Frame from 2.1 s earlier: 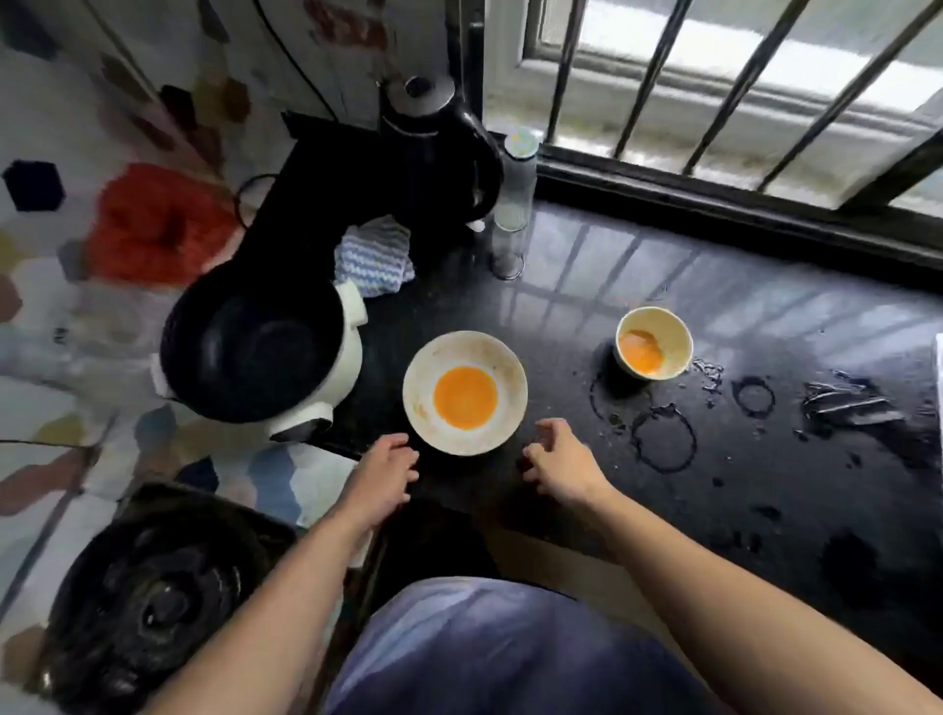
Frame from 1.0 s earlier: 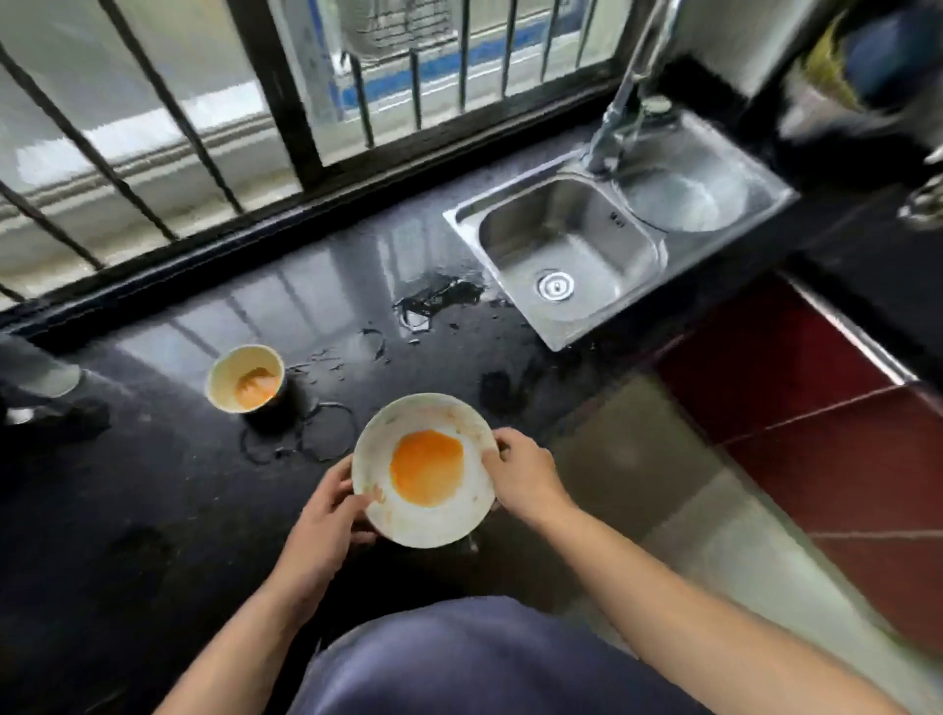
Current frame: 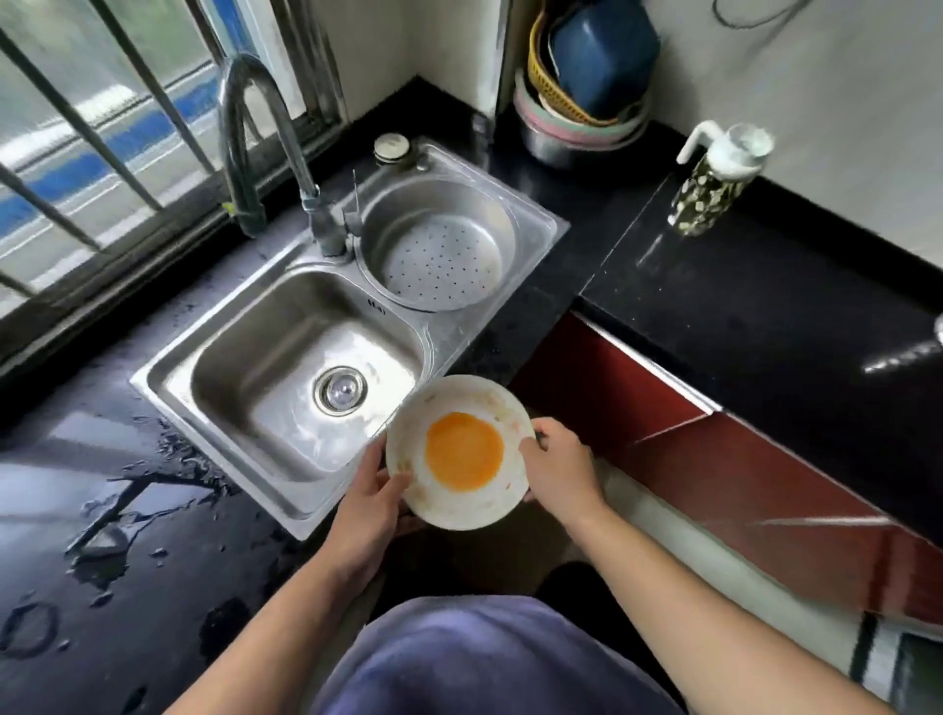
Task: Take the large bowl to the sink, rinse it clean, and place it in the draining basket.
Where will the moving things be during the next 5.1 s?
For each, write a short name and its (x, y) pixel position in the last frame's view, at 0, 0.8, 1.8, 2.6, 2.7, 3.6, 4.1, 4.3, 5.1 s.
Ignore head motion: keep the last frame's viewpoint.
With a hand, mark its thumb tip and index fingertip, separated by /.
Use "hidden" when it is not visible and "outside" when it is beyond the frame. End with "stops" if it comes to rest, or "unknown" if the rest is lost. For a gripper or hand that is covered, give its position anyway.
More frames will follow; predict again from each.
large white bowl: (461, 451) (340, 331) (323, 314) (325, 327) (323, 326) (311, 328) (307, 338) (320, 334) (318, 337)
left hand: (414, 474)/(407, 430) (322, 381)/(291, 365) (310, 366)/(281, 340) (312, 376)/(284, 356) (311, 378)/(282, 358) (306, 384)/(276, 364) (303, 396)/(275, 375) (314, 384)/(286, 364) (309, 382)/(285, 359)
right hand: (530, 442)/(512, 437) (348, 185)/(362, 205) (362, 207)/(368, 214) (369, 276)/(370, 290) (361, 291)/(371, 311) (323, 373)/(307, 382) (336, 377)/(350, 387) (316, 359)/(320, 348) (315, 369)/(324, 375)

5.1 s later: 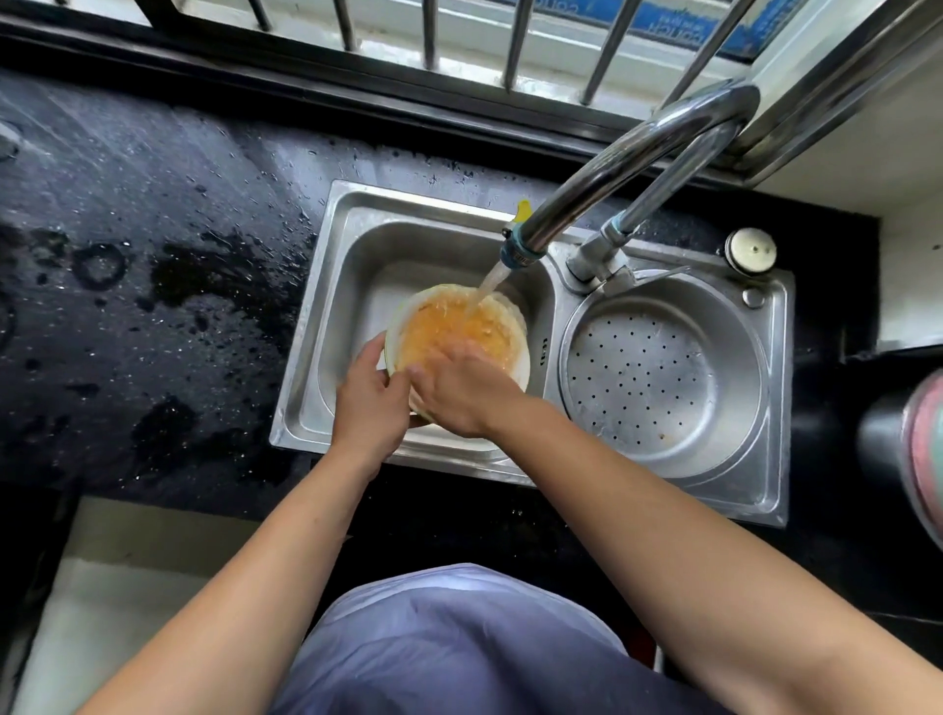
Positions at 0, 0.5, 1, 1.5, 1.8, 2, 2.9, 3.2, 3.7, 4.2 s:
large white bowl: (457, 348) (442, 346) (434, 356) (453, 360) (443, 359) (448, 356) (429, 339) stops
left hand: (402, 375)/(411, 335) (382, 376)/(389, 333) (374, 382)/(377, 338) (397, 385)/(399, 340) (386, 384)/(386, 341) (397, 383)/(393, 344) (373, 366)/(367, 322) (386, 358)/(380, 321) (379, 353)/(373, 313) (395, 328)/(386, 313)
right hand: (420, 368)/(428, 366) (423, 403)/(415, 399) (437, 399)/(453, 407) (446, 384)/(452, 378) (448, 406)/(451, 410) (405, 397)/(399, 398) (426, 385)/(424, 380) (408, 385)/(387, 365) (420, 426)/(406, 375) (428, 381)/(429, 382)

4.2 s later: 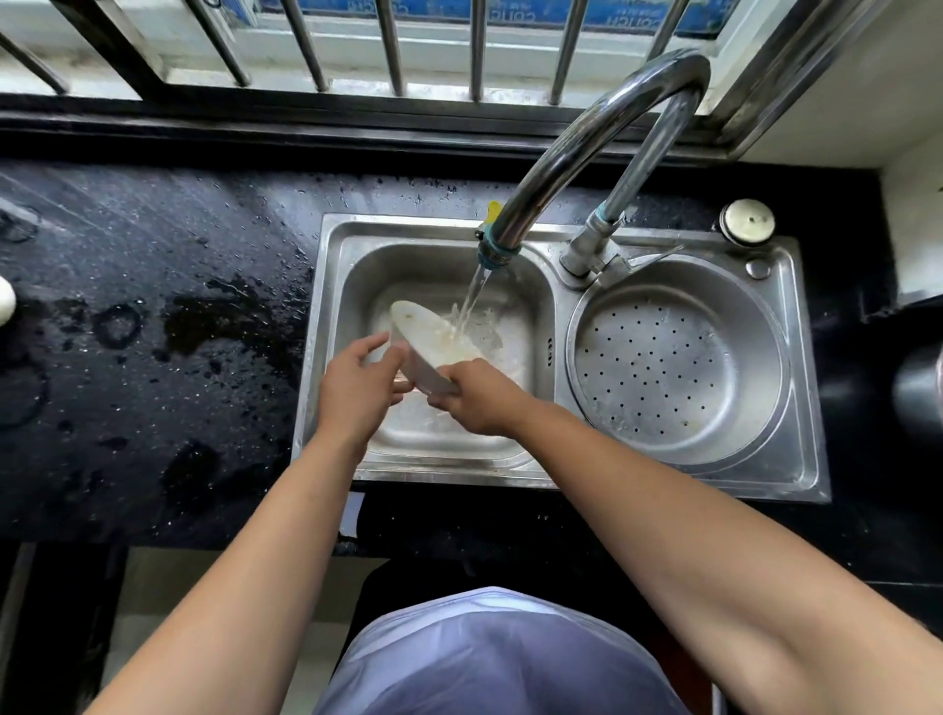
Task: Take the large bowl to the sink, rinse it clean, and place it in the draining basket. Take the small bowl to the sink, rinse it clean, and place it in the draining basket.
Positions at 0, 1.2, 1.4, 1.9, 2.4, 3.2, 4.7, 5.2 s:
large white bowl: (435, 348) (446, 354) (453, 344) (490, 356) (588, 375) (647, 348) (606, 369) (606, 369)
left hand: (396, 347)/(387, 334) (432, 350)/(431, 334) (452, 347)/(456, 341) (463, 383)/(471, 392) (555, 356)/(590, 347) (575, 483)/(567, 432) (328, 631)/(339, 612) outside
right hand: (435, 395)/(437, 396) (552, 335)/(544, 347) (634, 280)/(626, 280) (631, 264)/(652, 249) (600, 397)/(604, 404) (649, 356)/(646, 369) (543, 383)/(555, 365) (298, 698)/(315, 687)

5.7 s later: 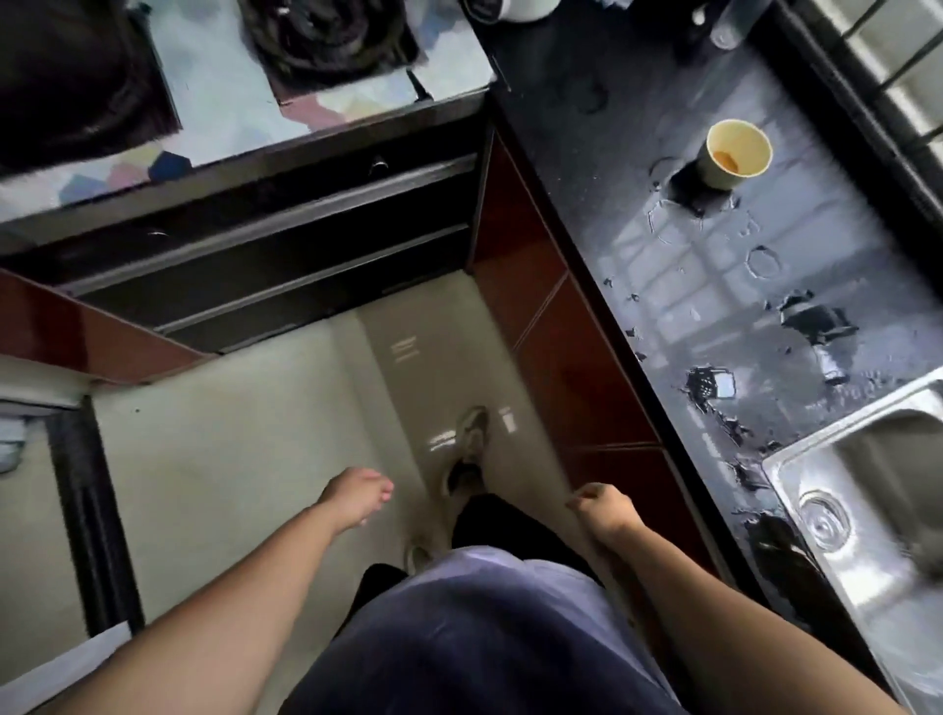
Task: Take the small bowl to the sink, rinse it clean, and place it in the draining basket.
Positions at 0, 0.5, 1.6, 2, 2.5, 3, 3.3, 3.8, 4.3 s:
small cream bowl: (735, 153) (735, 153) (740, 150) (738, 166) (648, 313) (667, 534) (801, 612) outside outside
left hand: (386, 490)/(392, 498) (328, 317)/(326, 332) (721, 133)/(736, 140) (733, 147)/(760, 147) (674, 292)/(688, 316) (711, 522)/(706, 537) (852, 589)/(840, 602) outside outside
right hand: (571, 504)/(570, 505) (491, 267)/(492, 281) (747, 169)/(746, 176) (732, 195)/(733, 200) (622, 341)/(615, 344) (634, 561)/(616, 560) (782, 644)/(756, 647) outside outside

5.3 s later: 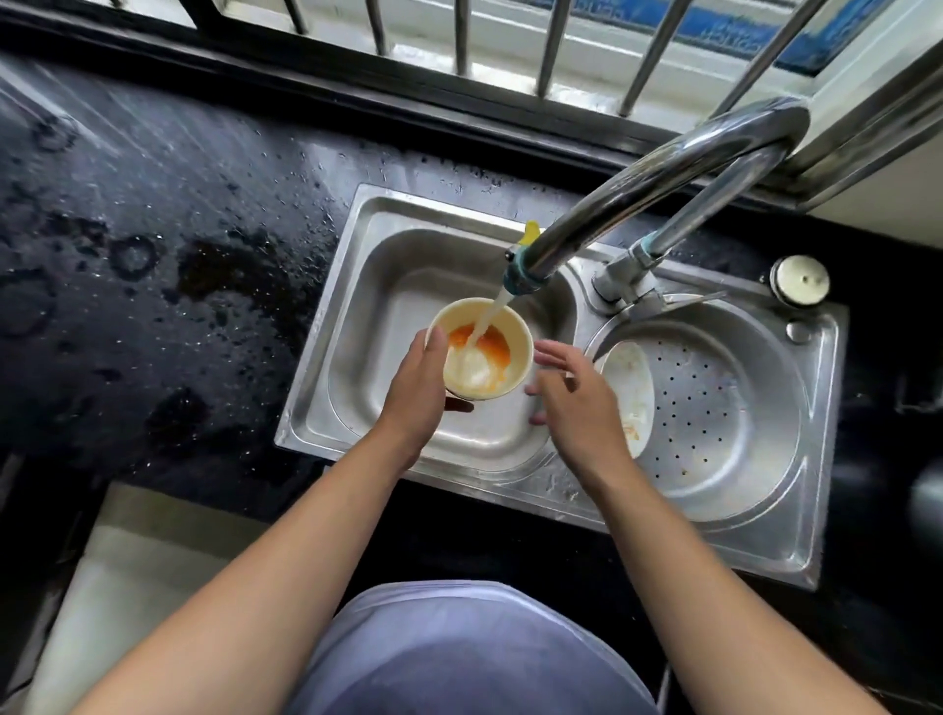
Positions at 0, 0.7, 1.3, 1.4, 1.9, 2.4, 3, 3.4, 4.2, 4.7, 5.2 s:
small cream bowl: (479, 349) (466, 352) (462, 343) (459, 339) (455, 359) (451, 363) (476, 350) (480, 351) (593, 387) (722, 344) (680, 335)
left hand: (439, 321)/(465, 327) (443, 333)/(441, 337) (447, 331)/(436, 325) (441, 323)/(429, 324) (409, 332)/(425, 349) (403, 350)/(444, 362) (490, 383)/(481, 383) (459, 399)/(477, 400) (546, 378)/(581, 387) (564, 532)/(572, 496) (554, 546)/(566, 509)
right hand: (542, 371)/(529, 343) (506, 367)/(506, 337) (439, 396)/(429, 381) (438, 386)/(434, 383) (441, 394)/(449, 401) (474, 353)/(456, 354) (535, 361)/(506, 375) (701, 291)/(700, 285) (636, 375)/(609, 373) (723, 336)/(724, 341) (676, 322)/(675, 333)

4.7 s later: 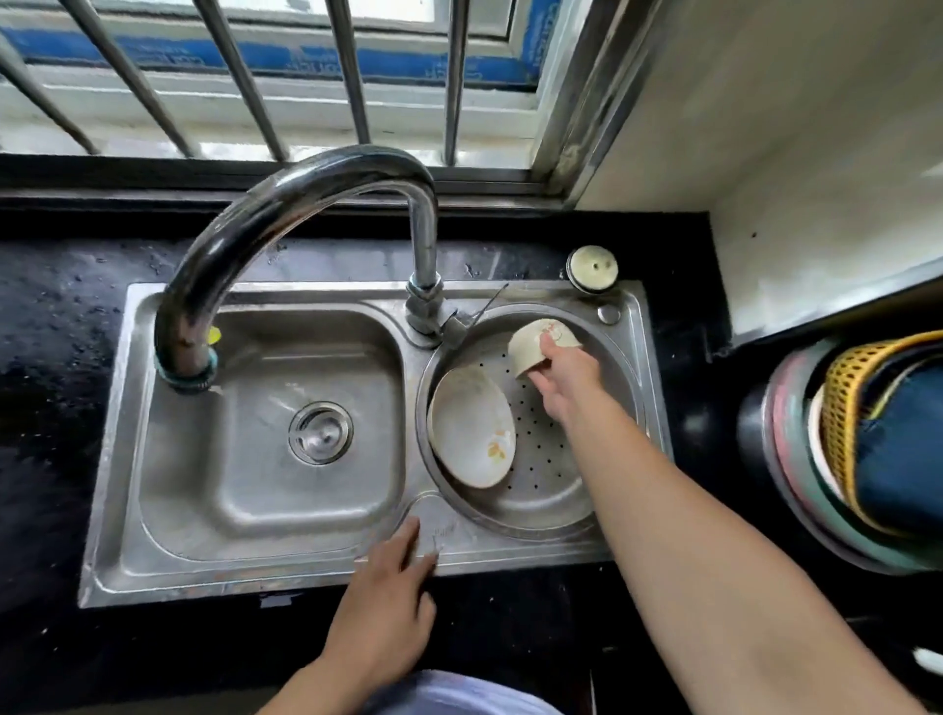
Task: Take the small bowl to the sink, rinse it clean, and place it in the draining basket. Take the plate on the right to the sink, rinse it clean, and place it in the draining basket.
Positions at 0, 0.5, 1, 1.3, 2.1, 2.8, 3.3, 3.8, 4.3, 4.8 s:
small cream bowl: (539, 346) (509, 346) (509, 358) stops
left hand: (429, 591)/(439, 545) (424, 610)/(437, 560) (415, 610)/(442, 548) (386, 629)/(428, 568) outside outside outside outside outside outside
right hand: (536, 340)/(545, 341) (499, 335)/(510, 343) (570, 435)/(557, 430) (571, 691)/(554, 670) outside outside outside outside outside outside

